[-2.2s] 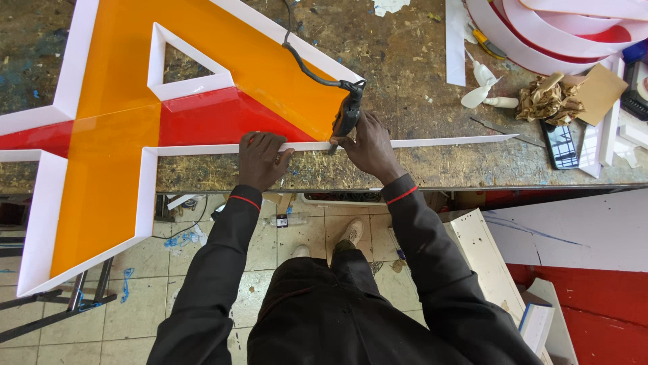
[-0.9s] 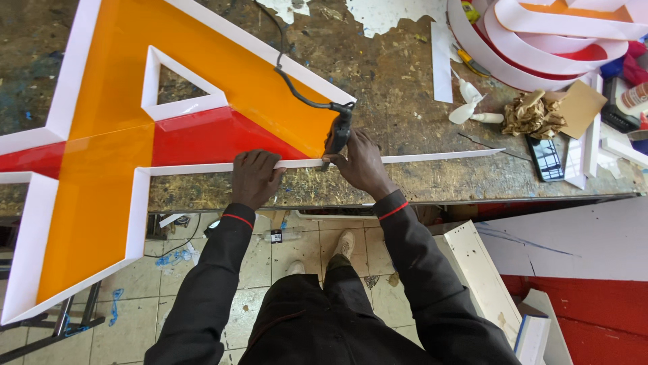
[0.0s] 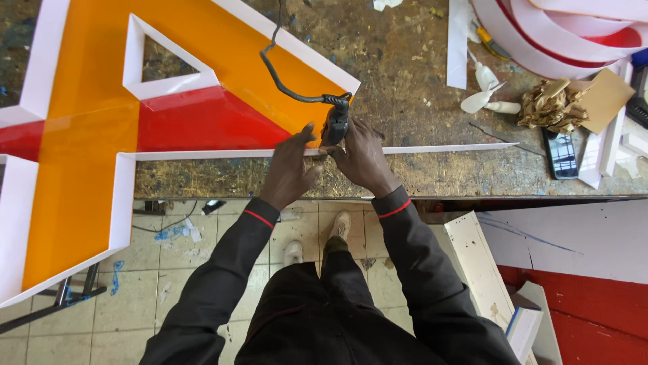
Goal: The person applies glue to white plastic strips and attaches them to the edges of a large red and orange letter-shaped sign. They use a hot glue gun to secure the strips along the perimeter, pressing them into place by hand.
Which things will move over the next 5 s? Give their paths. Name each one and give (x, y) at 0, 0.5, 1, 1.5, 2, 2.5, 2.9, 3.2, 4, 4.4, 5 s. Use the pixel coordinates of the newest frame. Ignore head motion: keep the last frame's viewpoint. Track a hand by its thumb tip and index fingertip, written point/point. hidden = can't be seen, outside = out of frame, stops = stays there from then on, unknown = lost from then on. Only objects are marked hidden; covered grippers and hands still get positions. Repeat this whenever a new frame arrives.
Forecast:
black corded heat-bending tongs: (335, 123) (334, 125) (336, 126) (336, 126) (342, 127) (341, 124) (322, 151) (300, 177) (289, 186) (292, 193) (299, 191)
long white plastic edging strip: (423, 149) (427, 144) (434, 142) (429, 146) (429, 137) (421, 142) (413, 145) (395, 148) (361, 123) (364, 123) (368, 123)
red and orange letter-shaped sign: (140, 103) (140, 103) (140, 103) (140, 103) (154, 111) (148, 110) (138, 111) (124, 111) (124, 121) (122, 112) (122, 112)
left hand: (322, 165)/(310, 123) (321, 148)/(310, 109) (340, 144)/(340, 118) (339, 140)/(341, 123) (339, 144)/(335, 127) (342, 145)/(338, 129) (325, 171)/(320, 154) (309, 193)/(307, 172) (295, 204)/(297, 180) (300, 210)/(302, 182) (304, 202)/(299, 184)
right hand: (322, 153)/(334, 132) (326, 153)/(332, 128) (332, 154)/(340, 97) (374, 161)/(364, 127) (383, 140)/(377, 148) (386, 147)/(371, 154) (373, 155)/(360, 162) (357, 161)/(344, 171) (337, 151)/(336, 144) (339, 154)/(335, 145) (342, 156)/(335, 144)

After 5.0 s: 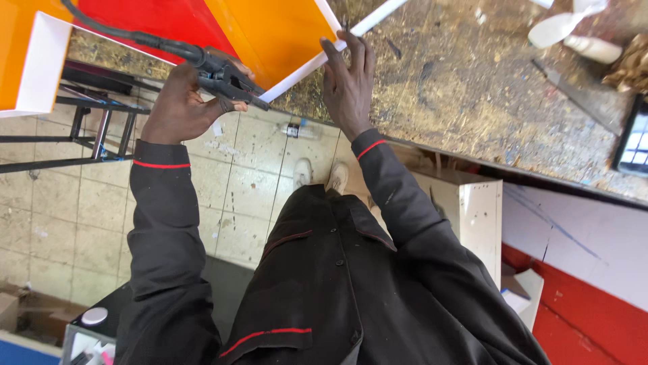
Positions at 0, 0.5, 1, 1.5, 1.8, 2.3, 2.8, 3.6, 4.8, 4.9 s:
black corded heat-bending tongs: (225, 79) outside outside outside stops
long white plastic edging strip: (375, 17) (382, 16) outside (363, 9) (346, 11) (341, 27) (353, 24) (373, 7) (367, 21) (358, 26)
white glue squeeze bottle: (554, 29) (554, 29) (554, 29) (554, 29) (554, 29) (554, 29) (554, 29) (554, 29) (533, 38) (565, 39)
left hand: (249, 99)/(247, 75) (293, 11)/outside unknown
right hand: (334, 60)/(323, 39) (338, 62)/(335, 33) (350, 43)/(362, 13) (344, 30)/(352, 27) (311, 52)/(326, 43) (283, 71)/(310, 58) (276, 69)/(281, 72) (273, 79)/(280, 79) (525, 37)/(541, 35) (544, 32)/(573, 25)

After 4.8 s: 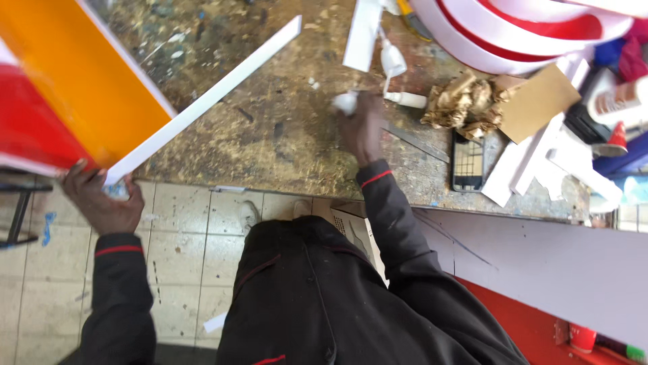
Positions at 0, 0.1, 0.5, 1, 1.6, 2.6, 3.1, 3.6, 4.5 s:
long white plastic edging strip: (208, 101) (199, 107) (203, 101) (198, 99) (214, 95) (216, 112) (211, 105) (210, 61) (187, 102)
white glue squeeze bottle: (347, 102) (373, 101) (281, 114) (183, 131) (72, 100) (72, 129) (71, 136) (132, 84) (145, 70)
left hand: (120, 176)/(103, 178) (119, 181)/(100, 182) (114, 180)/(100, 178) (118, 180)/(101, 176) (153, 193)/(133, 187) (146, 192)/(144, 193) (145, 182)/(138, 186) (139, 176)/(122, 184) (131, 170)/(99, 173)
right hand: (339, 103)/(350, 101) (356, 97)/(371, 91) (269, 123)/(277, 109) (171, 144)/(171, 104) (58, 117)/(73, 93) (64, 143)/(71, 133) (73, 143)/(72, 133) (122, 93)/(128, 73) (140, 82)/(128, 64)

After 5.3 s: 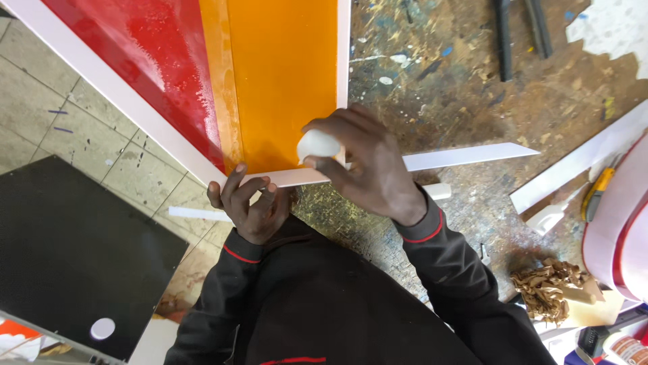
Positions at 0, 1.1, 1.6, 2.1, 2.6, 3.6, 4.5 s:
long white plastic edging strip: (410, 162) (438, 157) (420, 158) (376, 167) (375, 168) (388, 165) (396, 160)
white glue squeeze bottle: (319, 146) (323, 141) (298, 147) (394, 127) (386, 104) stops
left hand: (272, 179)/(277, 185) (275, 185)/(275, 194) (277, 185)/(276, 194) (272, 179)/(274, 188) (283, 178)/(272, 181) (293, 166)/(290, 172) (289, 170)/(290, 183)
right hand: (306, 157)/(301, 131) (313, 142)/(314, 133) (283, 153)/(289, 138) (371, 143)/(389, 110) (373, 180)/(381, 152) (373, 166)/(365, 169) (373, 162)/(361, 154)

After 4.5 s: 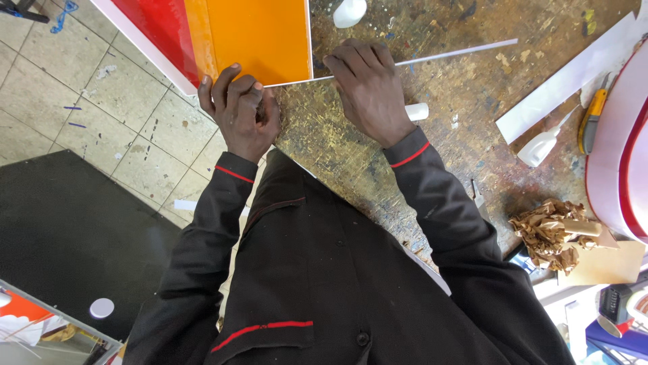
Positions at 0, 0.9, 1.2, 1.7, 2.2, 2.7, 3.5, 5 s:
long white plastic edging strip: (364, 70) (361, 74) (364, 74) (388, 54) (376, 33) (368, 10) (323, 32) (369, 69)
small white spray bottle with long nozzle: (415, 112) (388, 119) (370, 112) (325, 49) (309, 53) (311, 51) (209, 51) (424, 111)
left hand: (262, 90)/(261, 98) (271, 86)/(261, 96) (269, 89)/(262, 93) (252, 96)/(263, 91) (254, 96)/(252, 84) (247, 88)/(204, 58) (236, 80)/(147, 47) (286, 84)/(306, 79)
right hand: (342, 75)/(329, 64) (376, 129)/(390, 105) (365, 122)/(358, 99) (308, 36)/(309, 41) (284, 13)/(304, 57) (283, 16)/(309, 51) (182, 26)/(216, 57) (411, 88)/(427, 91)

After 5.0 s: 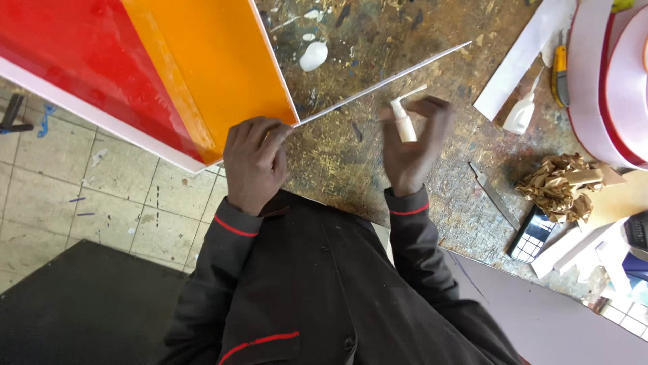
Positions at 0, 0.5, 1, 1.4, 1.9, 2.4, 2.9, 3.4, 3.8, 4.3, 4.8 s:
long white plastic edging strip: (344, 102) (341, 105) (326, 103) (328, 99) (319, 98) (331, 96) (330, 103) stops
white glue squeeze bottle: (314, 56) (314, 56) (297, 67) (284, 84) (312, 70) (362, 111) (358, 115) (356, 111) (356, 112) (359, 108) (353, 95)
small white spray bottle with long nozzle: (404, 124) (419, 133) (419, 133) (419, 133) hidden hidden hidden hidden hidden hidden hidden
left hand: (275, 137)/(292, 128) (292, 123)/(294, 124) (291, 122)/(292, 120) (289, 118)/(293, 126) (292, 115)/(293, 117) (282, 128)/(295, 114) (287, 125)/(290, 121) (286, 125)/(287, 122) (286, 126)/(288, 123) (284, 127)/(285, 122) (290, 130)/(289, 123)
right hand: (386, 107)/(401, 106) (338, 83)/(340, 75) (309, 66)/(272, 64) (288, 84)/(277, 82) (316, 88)/(287, 54) (346, 129)/(353, 92) (343, 123)/(352, 100) (338, 124)/(348, 104) (340, 121)/(349, 102) (345, 118)/(352, 98) (333, 105)/(343, 81)

